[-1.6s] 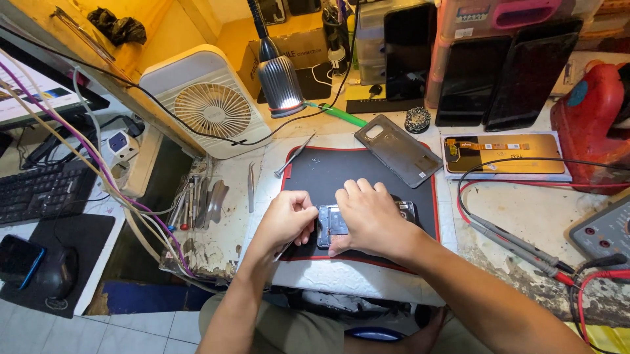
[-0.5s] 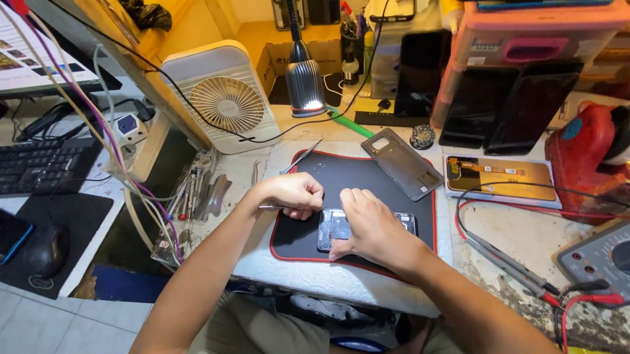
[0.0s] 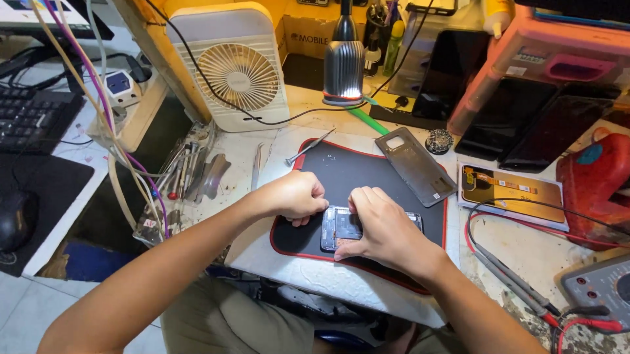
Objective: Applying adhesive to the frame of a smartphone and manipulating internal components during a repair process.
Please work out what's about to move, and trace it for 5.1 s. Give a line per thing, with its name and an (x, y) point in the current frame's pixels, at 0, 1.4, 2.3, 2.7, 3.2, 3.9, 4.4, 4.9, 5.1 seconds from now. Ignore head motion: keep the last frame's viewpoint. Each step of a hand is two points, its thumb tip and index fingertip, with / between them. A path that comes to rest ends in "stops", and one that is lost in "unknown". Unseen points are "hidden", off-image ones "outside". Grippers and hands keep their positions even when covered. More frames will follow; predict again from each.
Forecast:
straight metal tweezers: (295, 207) (302, 209) (302, 208) (297, 238) (294, 227) (310, 194) (315, 193) (316, 185) (318, 185)
left hand: (324, 209)/(314, 220) (325, 206)/(319, 212) (316, 204)/(317, 213) (317, 216)/(319, 227) (321, 210)/(319, 220) (352, 186)/(342, 190) (349, 179)/(346, 186) (349, 174)/(349, 179) (348, 175)/(349, 180)
right hand: (332, 262)/(356, 216) (333, 263)/(355, 216) (334, 262)/(356, 215) (333, 259)/(356, 215) (332, 259)/(355, 215) (336, 261)/(359, 218) (339, 258)/(357, 214) (348, 257)/(357, 205) (348, 252)/(359, 200)

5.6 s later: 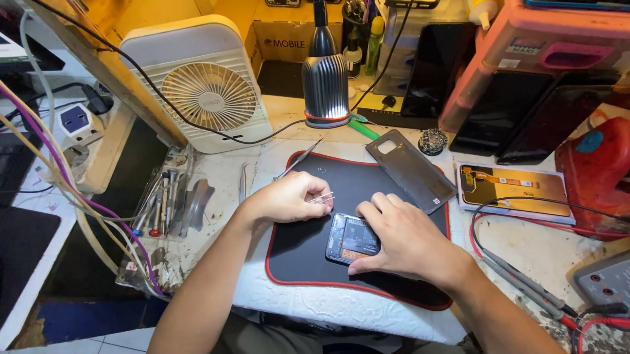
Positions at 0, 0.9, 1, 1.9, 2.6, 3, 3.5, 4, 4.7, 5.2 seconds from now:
straight metal tweezers: (305, 202) (302, 196) (301, 198) (301, 228) (301, 231) (314, 242) (308, 248) (317, 232) (316, 228) (321, 218)
left hand: (325, 209)/(320, 212) (329, 191)/(326, 203) (328, 187)/(326, 204) (327, 222)/(322, 226) (329, 224)/(320, 229) (339, 224)/(332, 230) (332, 227)/(331, 237) (344, 215)/(337, 221) (350, 212)/(340, 218) (356, 205)/(345, 212)
right hand: (348, 274)/(360, 217) (349, 275)/(362, 215) (350, 276)/(362, 215) (346, 248)/(381, 209) (346, 249)/(380, 206) (346, 248)/(380, 207) (347, 247)/(380, 206) (346, 248)/(379, 208) stops

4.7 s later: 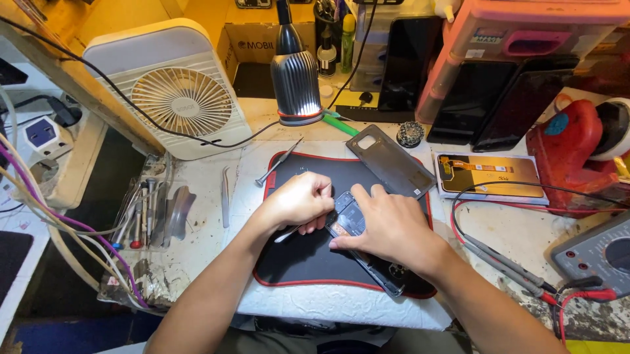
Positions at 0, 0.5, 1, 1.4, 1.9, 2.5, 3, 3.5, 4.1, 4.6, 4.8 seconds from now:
straight metal tweezers: (300, 225) (305, 216) (296, 216) (301, 215) (279, 219) (287, 227) (295, 219) (301, 192) (292, 193) (302, 187) (295, 189)
left hand: (334, 207)/(324, 214) (339, 199)/(329, 207) (333, 201)/(325, 209) (337, 197)/(329, 206) (320, 205)/(307, 214) (319, 212)/(315, 216) (326, 207)/(319, 213) (324, 198)/(323, 199) (326, 201)/(321, 201) (332, 202)/(327, 201) (329, 197)/(322, 198)
right hand: (330, 243)/(360, 201) (328, 246)/(358, 202) (327, 252)/(352, 203) (327, 253)/(349, 204) (331, 259)/(338, 206) (325, 257)/(340, 202) (325, 259)/(343, 206) stops

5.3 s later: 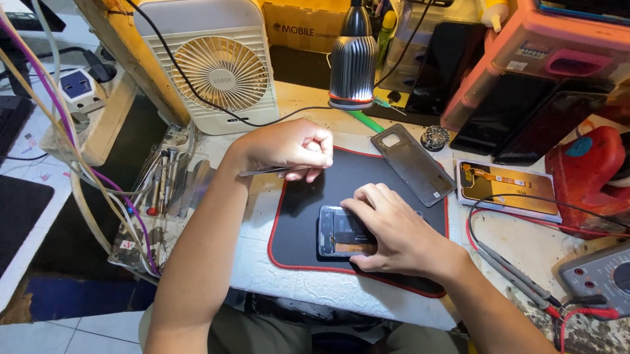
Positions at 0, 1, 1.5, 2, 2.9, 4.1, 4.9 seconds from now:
opened smartphone without back cover: (369, 233) (357, 236) (357, 236) (366, 226) (372, 225) (377, 224) (379, 225)
straight metal tweezers: (280, 170) (308, 203) (297, 197) (306, 217) (308, 169) (315, 200) (317, 200)
left hand: (328, 165)/(324, 167) (354, 209)/(355, 209) (336, 196)/(336, 202) (346, 226)/(345, 229) (322, 169)/(327, 175) (344, 186)/(338, 195) (345, 181)/(340, 196)
right hand: (354, 262)/(344, 207) (364, 202)/(367, 218) (398, 255)/(422, 274) (398, 218)/(395, 227) (356, 240)/(377, 187) (359, 242)/(379, 186) (360, 240)/(382, 189)

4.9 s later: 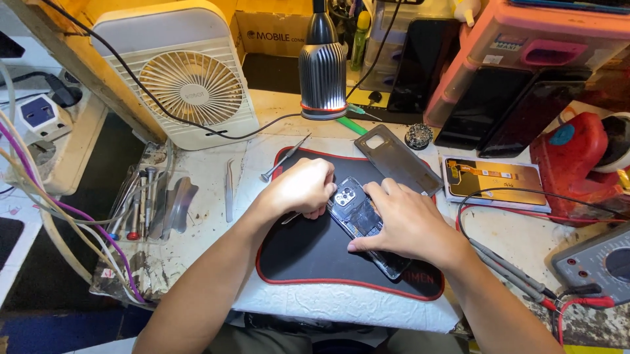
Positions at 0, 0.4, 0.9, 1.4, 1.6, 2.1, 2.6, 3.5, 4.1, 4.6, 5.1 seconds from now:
straight metal tweezers: (301, 209) (296, 207) (299, 211) (292, 208) (292, 206) (299, 199) (303, 199) (289, 202) (299, 210) (266, 166) (267, 182)
left hand: (329, 188)/(324, 203) (325, 190)/(320, 204) (332, 189)/(327, 203) (322, 194)/(317, 206) (322, 196)/(315, 202) (328, 187)/(326, 195) (334, 185)/(332, 191) (317, 200)/(314, 206) (331, 203)/(323, 211) (301, 146)/(304, 153) (302, 128)/(308, 142)
right hand: (348, 247)/(368, 192) (347, 247)/(370, 194) (348, 246)/(368, 194) (348, 245)/(371, 194) (349, 246)/(370, 195) (349, 245)/(370, 195) (349, 248)/(368, 195) (360, 264)/(343, 202) stops

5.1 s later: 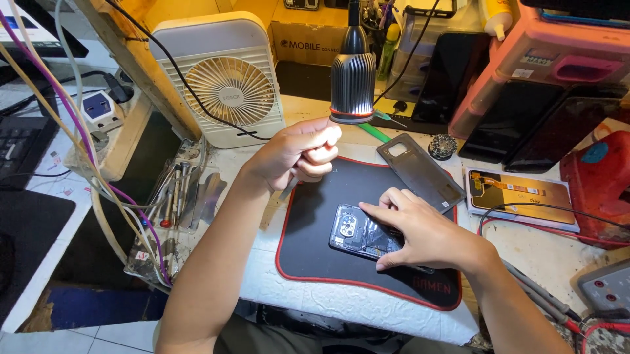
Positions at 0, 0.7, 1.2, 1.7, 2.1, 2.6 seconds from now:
opened smartphone without back cover: (381, 238) (379, 234) (380, 230) (382, 231) (379, 232) (377, 254)
straight metal tweezers: (295, 179) (302, 213) (305, 209) stops
beige charging cable: (108, 195) (108, 195) (108, 195) (142, 253) outside outside
left hand: (332, 131)/(337, 144) (320, 171)/(310, 172) (138, 258)/(149, 253) (146, 270)/(140, 264) outside outside
right hand: (377, 270)/(364, 207) (379, 265)/(363, 202) (382, 259)/(366, 198) (381, 257)/(365, 199) (379, 262)/(364, 201) (369, 220)/(367, 205)

